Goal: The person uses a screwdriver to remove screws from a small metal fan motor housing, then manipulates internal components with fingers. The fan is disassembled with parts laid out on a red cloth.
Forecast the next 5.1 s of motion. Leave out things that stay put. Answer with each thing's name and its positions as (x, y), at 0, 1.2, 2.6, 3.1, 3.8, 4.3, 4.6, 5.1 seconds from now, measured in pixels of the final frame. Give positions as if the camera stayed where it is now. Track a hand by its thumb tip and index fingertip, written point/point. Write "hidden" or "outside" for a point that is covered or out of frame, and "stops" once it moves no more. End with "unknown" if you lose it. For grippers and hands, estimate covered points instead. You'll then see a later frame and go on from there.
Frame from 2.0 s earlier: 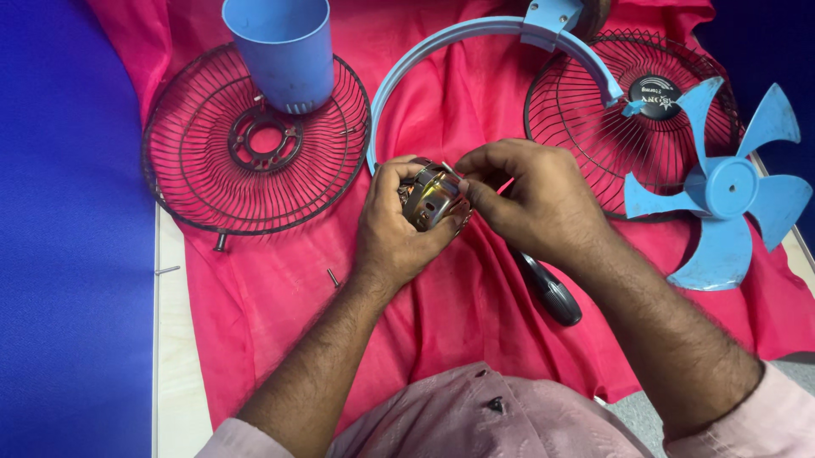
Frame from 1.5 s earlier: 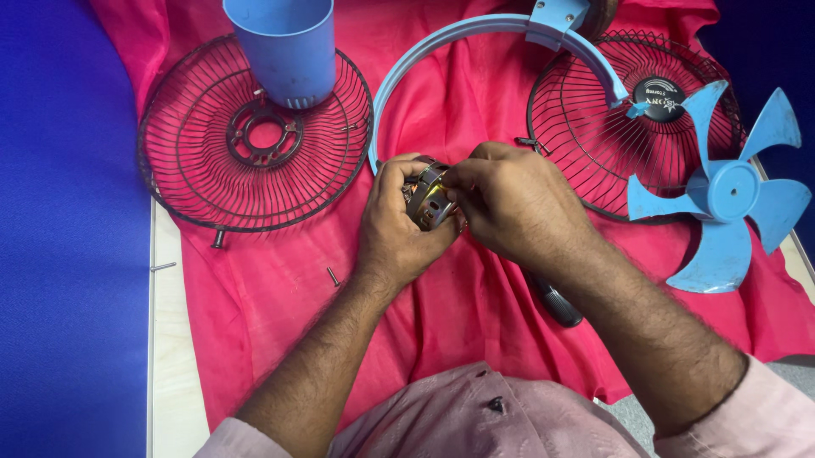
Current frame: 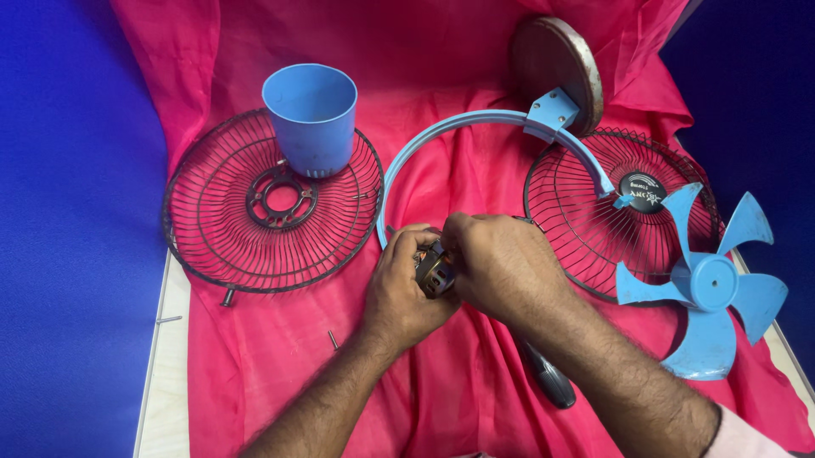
small metal fan motor: (434, 268) (434, 271) (424, 276) (437, 285) stops
left hand: (462, 291)/(431, 236) (458, 292)/(430, 235) (477, 199)/(481, 186) (479, 213)/(481, 205) (421, 236)/(418, 226) (424, 246)/(425, 239) stops

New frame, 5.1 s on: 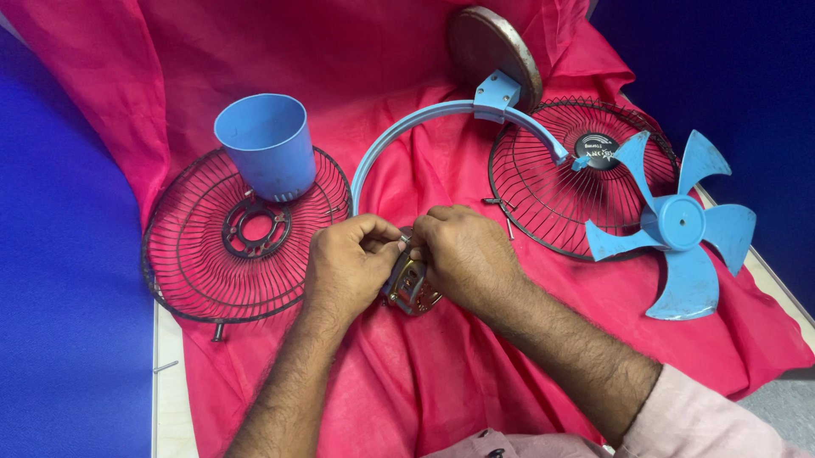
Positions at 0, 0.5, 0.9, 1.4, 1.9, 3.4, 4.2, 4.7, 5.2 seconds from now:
left hand: (398, 244)/(397, 236) (394, 246)/(395, 236) (395, 245)/(394, 237) (396, 246)/(393, 237) (398, 244)/(395, 238) (405, 244)/(399, 238) (404, 234)/(400, 228) (401, 232)/(397, 223) (398, 231)/(393, 220)

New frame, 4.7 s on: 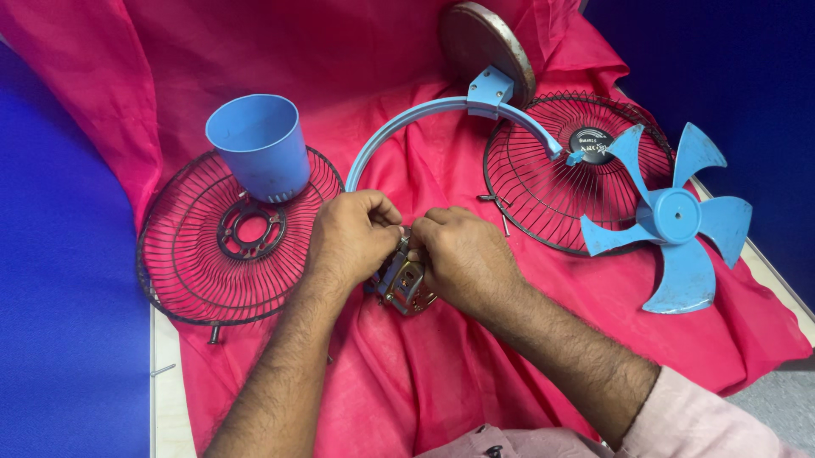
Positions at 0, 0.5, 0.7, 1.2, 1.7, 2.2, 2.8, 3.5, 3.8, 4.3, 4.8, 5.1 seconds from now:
small metal fan motor: (404, 276) (402, 274) (402, 274) (399, 275) (412, 270) (420, 266) (425, 267) (428, 271) (429, 271) (430, 272) (437, 271) (438, 266)
left hand: (399, 231)/(394, 222) (396, 230)/(390, 220) (395, 232)/(388, 222) (394, 238)/(393, 229) (420, 270)/(409, 243) (438, 284)/(421, 248) (432, 281)/(431, 246) (435, 278)/(429, 258) (439, 278)/(430, 256) (440, 279)/(429, 263) (448, 287)/(435, 251) (447, 282)/(435, 255)
right hand: (420, 257)/(423, 245) (417, 257)/(422, 245) (418, 256)/(424, 245) (420, 258)/(423, 246) (429, 256)/(437, 248) (436, 264)/(447, 249) (444, 270)/(453, 261) (444, 273)/(461, 265) (450, 273)/(460, 259) (450, 274)/(465, 269) (460, 269)/(473, 266) (460, 267)/(473, 263)

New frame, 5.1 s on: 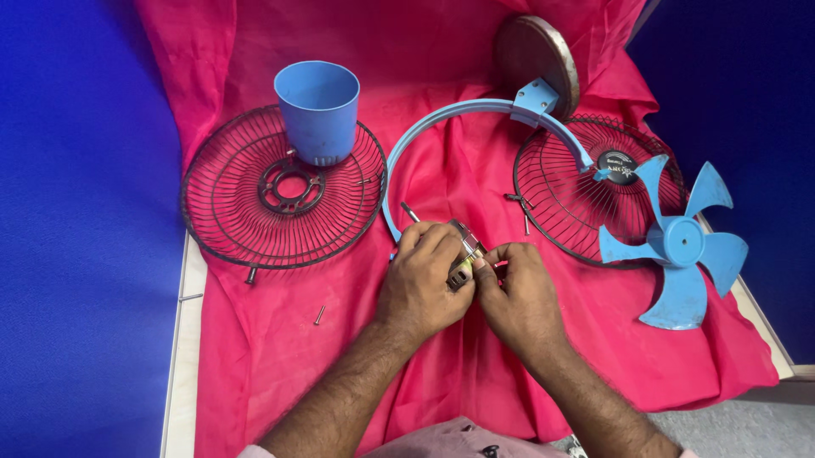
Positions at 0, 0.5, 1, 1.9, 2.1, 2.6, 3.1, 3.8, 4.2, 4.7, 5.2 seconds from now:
right hand: (479, 262)/(490, 261) (471, 263)/(484, 258) (472, 265)/(485, 258) (474, 266)/(488, 260) (476, 265)/(490, 261) (478, 266)/(494, 260) (490, 252)/(493, 255) (491, 243)/(485, 255) (489, 241)/(482, 254) (489, 246)/(483, 254) (483, 251)/(483, 254)

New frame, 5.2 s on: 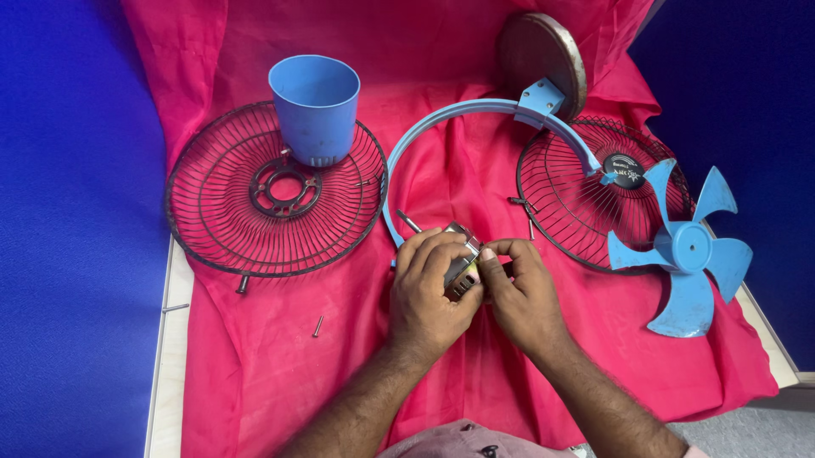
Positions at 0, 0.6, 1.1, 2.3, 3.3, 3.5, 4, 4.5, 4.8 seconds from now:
left hand: (476, 284)/(464, 248) (477, 290)/(466, 257) (475, 289)/(463, 261) stops

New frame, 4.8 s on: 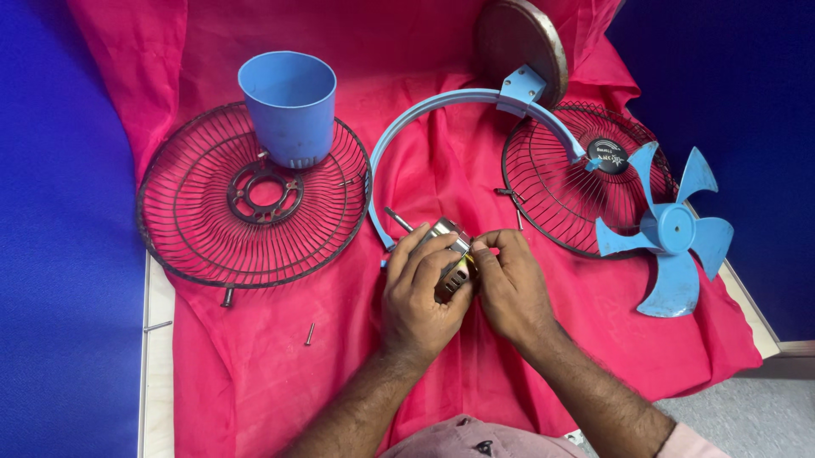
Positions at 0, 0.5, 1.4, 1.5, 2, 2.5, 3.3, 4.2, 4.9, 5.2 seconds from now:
right hand: (481, 243)/(480, 246) (478, 251)/(478, 249) (479, 244)/(478, 247) (477, 247)/(478, 247) (476, 246)/(477, 246) (477, 240)/(477, 244) (474, 247)/(476, 247) (475, 245)/(476, 244) (476, 240)/(473, 237) (469, 240)/(467, 236)

